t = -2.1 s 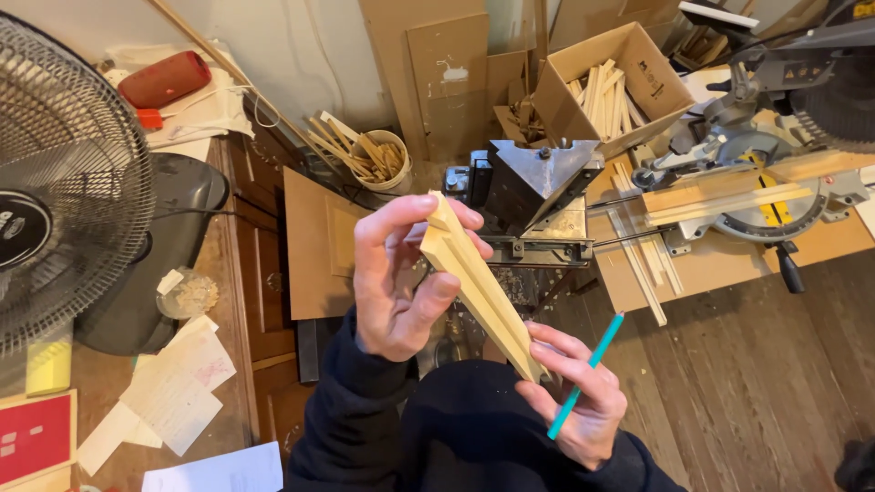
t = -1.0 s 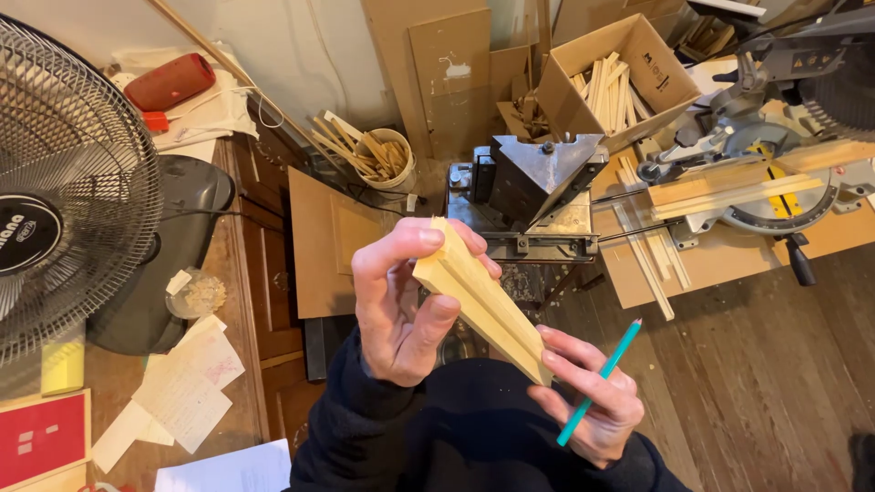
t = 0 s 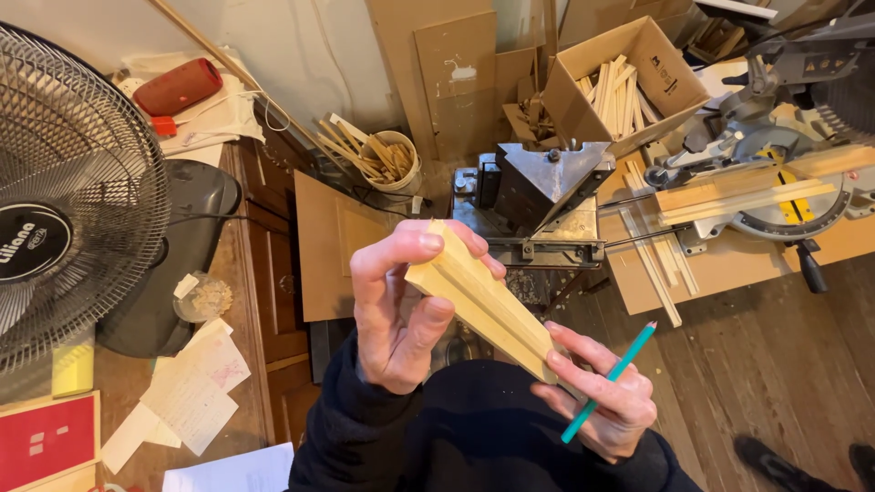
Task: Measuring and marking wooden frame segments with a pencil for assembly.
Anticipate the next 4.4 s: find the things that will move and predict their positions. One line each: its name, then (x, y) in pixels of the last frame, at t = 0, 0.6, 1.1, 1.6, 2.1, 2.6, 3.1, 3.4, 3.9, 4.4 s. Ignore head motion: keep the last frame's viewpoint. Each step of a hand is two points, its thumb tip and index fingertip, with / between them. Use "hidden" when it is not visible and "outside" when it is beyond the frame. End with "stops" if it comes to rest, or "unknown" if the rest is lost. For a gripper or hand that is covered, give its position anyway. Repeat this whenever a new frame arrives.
teal pencil: (608, 383) (619, 373) (622, 381) (626, 386) (632, 390) (649, 400) (644, 391) stops
short mitered wooden frame segment: (476, 321) (485, 332) (485, 347) (488, 353) (489, 357) (491, 356) (489, 354) (502, 358) stops
long wooden molding strip: (541, 342) (545, 343) (544, 349) (550, 354) (556, 357) (567, 360) stops
left hand: (442, 304)/(429, 250) (458, 333)/(422, 265) (455, 356)/(416, 288) (451, 365)/(405, 288) (456, 372)/(426, 310) (448, 371)/(420, 304) (440, 376)/(424, 292) (457, 377)/(440, 297) (458, 360)/(414, 293) (458, 359)/(421, 290)
right hand: (534, 391)/(552, 354) (552, 392)/(563, 355) (552, 396)/(566, 359) (552, 398)/(569, 362) (555, 399)/(575, 364) (563, 393)/(582, 370) (570, 401)/(587, 365) stops

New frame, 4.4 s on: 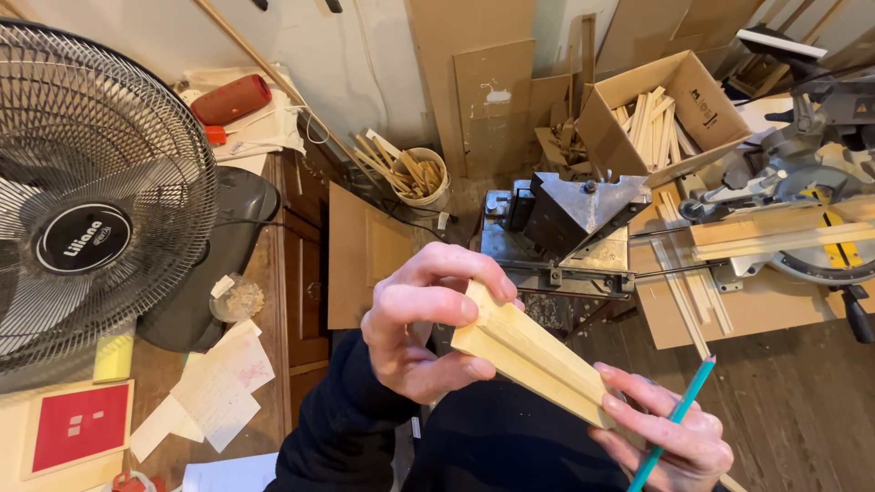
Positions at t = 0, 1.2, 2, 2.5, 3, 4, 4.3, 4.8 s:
teal pencil: (673, 424) (646, 395) (631, 393) (635, 398) (638, 403) (623, 370) (702, 381) (643, 422)
short mitered wooden frame segment: (529, 374) (512, 320) (506, 332) (505, 341) (504, 349) (463, 306) (433, 275) (423, 261)
long wooden molding strip: (595, 380) (577, 358) (561, 361) (562, 365) (563, 368) (549, 342) (574, 338) (585, 331)
left hand: (495, 371)/(465, 302) (472, 273)/(439, 212) (467, 294)/(442, 265) (466, 306)/(442, 274) (465, 321)/(434, 279) (542, 355)/(544, 313) (507, 321)/(507, 280) (498, 305)/(503, 267)
right hand: (593, 430)/(614, 394) (584, 405)/(592, 364) (576, 411)/(574, 372) (577, 417)/(578, 376) (578, 423)/(581, 382) (559, 394)/(564, 348) (666, 391)/(637, 335) (621, 403)/(610, 361)

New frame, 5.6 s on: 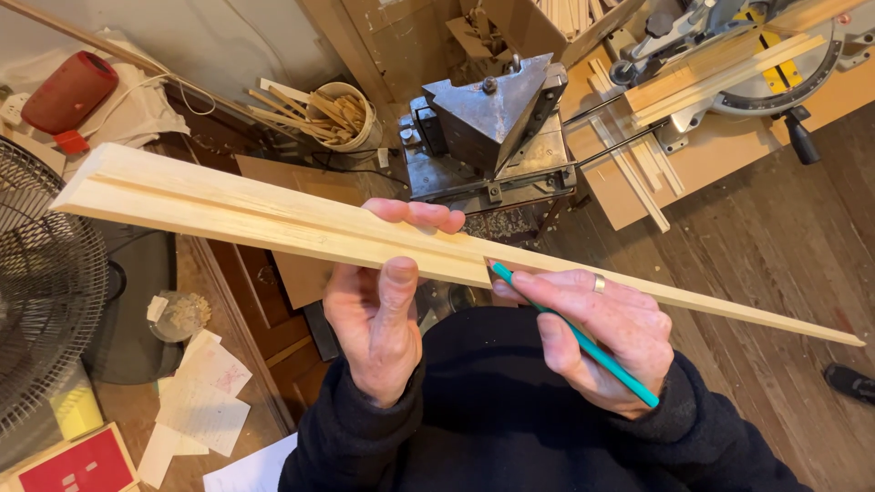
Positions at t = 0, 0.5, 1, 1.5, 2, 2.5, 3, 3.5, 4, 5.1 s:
teal pencil: (573, 333) (571, 329) (652, 324) (630, 303) (646, 283) (720, 176) (635, 156) (650, 219) (615, 187) (618, 162)
short mitered wooden frame segment: (280, 236) (281, 237) (282, 228) (424, 222) (529, 218) (697, 111) (613, 115) (499, 75) stops
long wooden molding strip: (503, 256) (506, 254) (512, 249) (572, 256) (656, 285) (607, 272) (568, 249) (597, 231) (556, 208) (559, 171)
left hand: (402, 262)/(407, 217) (406, 261)/(409, 216) (404, 250)/(405, 202) (533, 259)/(524, 221) (564, 265)/(557, 242) (553, 261)/(551, 247) (493, 239)/(486, 223) (437, 225)/(437, 215) (428, 260)/(445, 272) (429, 219)/(431, 203)
right hand: (544, 309)/(524, 277) (540, 306)/(521, 272) (623, 315)/(594, 291) (553, 323)/(582, 268) (605, 277)/(613, 250) (694, 168)/(700, 164) (616, 159)/(624, 151) (624, 236)/(614, 221) (599, 203)/(582, 191) (601, 177)/(590, 170)

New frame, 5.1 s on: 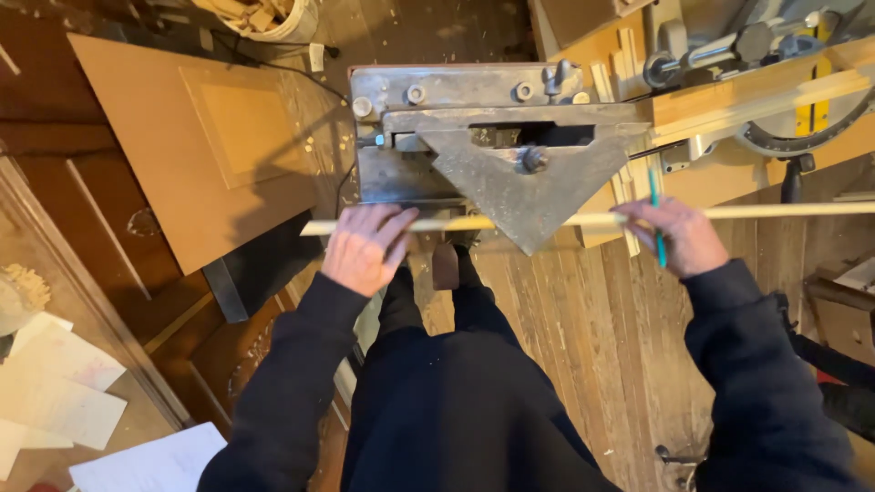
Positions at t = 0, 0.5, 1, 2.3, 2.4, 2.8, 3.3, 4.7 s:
teal pencil: (658, 219) (629, 165) hidden (663, 182) (662, 169) (639, 165) hidden (578, 190)
long wooden molding strip: (591, 219) (549, 324) (553, 362) (594, 213) (594, 199) (600, 182) (635, 184) (602, 191)
left hand: (401, 231)/(409, 212) (399, 313)/(417, 296) (423, 329)/(440, 316) (403, 214)/(415, 194) (403, 206)/(416, 187) (421, 210)/(419, 174) (416, 205)/(416, 185) (422, 199)/(420, 181)
right hand: (629, 228)/(619, 213) (573, 179)/(592, 158) (547, 165)/(554, 149) (622, 220)/(617, 209) (623, 206)/(620, 195) (609, 185)/(610, 175) (568, 202)/(579, 184) (547, 212)/(552, 192)

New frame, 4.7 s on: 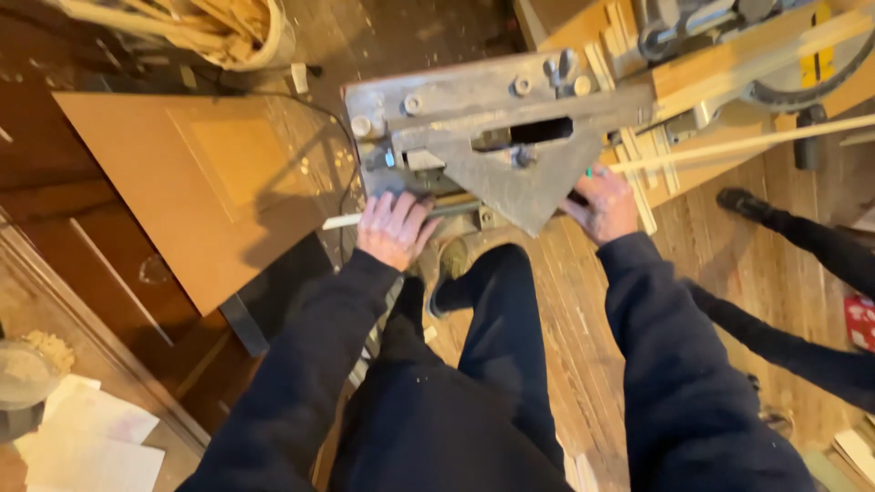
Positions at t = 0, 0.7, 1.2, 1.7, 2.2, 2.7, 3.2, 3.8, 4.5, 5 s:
teal pencil: (589, 171) (591, 160) (592, 153) (597, 145) (654, 195) outside (763, 142) (754, 129) (656, 143) (657, 132)
long wooden molding strip: (615, 168) (619, 164) (656, 180) (688, 179) (861, 189) outside (810, 142) (812, 124) (758, 101) (758, 101)
cut wooden frame segment: hidden hidden hidden hidden (471, 195) (461, 206) (492, 197) (474, 193) (461, 194) (462, 188)
left hand: (435, 210)/(429, 192) (434, 209)/(429, 190) (442, 212)/(435, 195) (444, 205)/(439, 191) (444, 204)/(437, 191) (443, 203)/(432, 194) (445, 206)/(437, 178) (446, 210)/(440, 182) (448, 205)/(447, 188) (447, 204)/(447, 185)
right hand: (561, 198)/(562, 177) (565, 194)/(574, 182) (557, 194)/(567, 175) (576, 196)/(577, 175) (661, 219)/(645, 189) (834, 176)/(836, 165) (729, 170)/(731, 169) (734, 161)/(727, 152) (610, 144)/(610, 134) (604, 145)/(609, 142)

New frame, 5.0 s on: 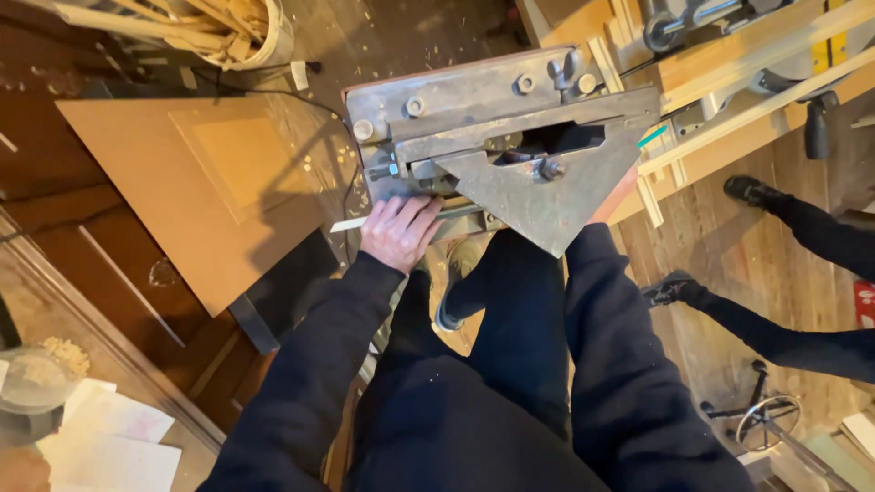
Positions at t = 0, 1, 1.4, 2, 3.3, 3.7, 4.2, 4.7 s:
teal pencil: (652, 137) (646, 137) (630, 143) (645, 134) (644, 138) (646, 131) stops

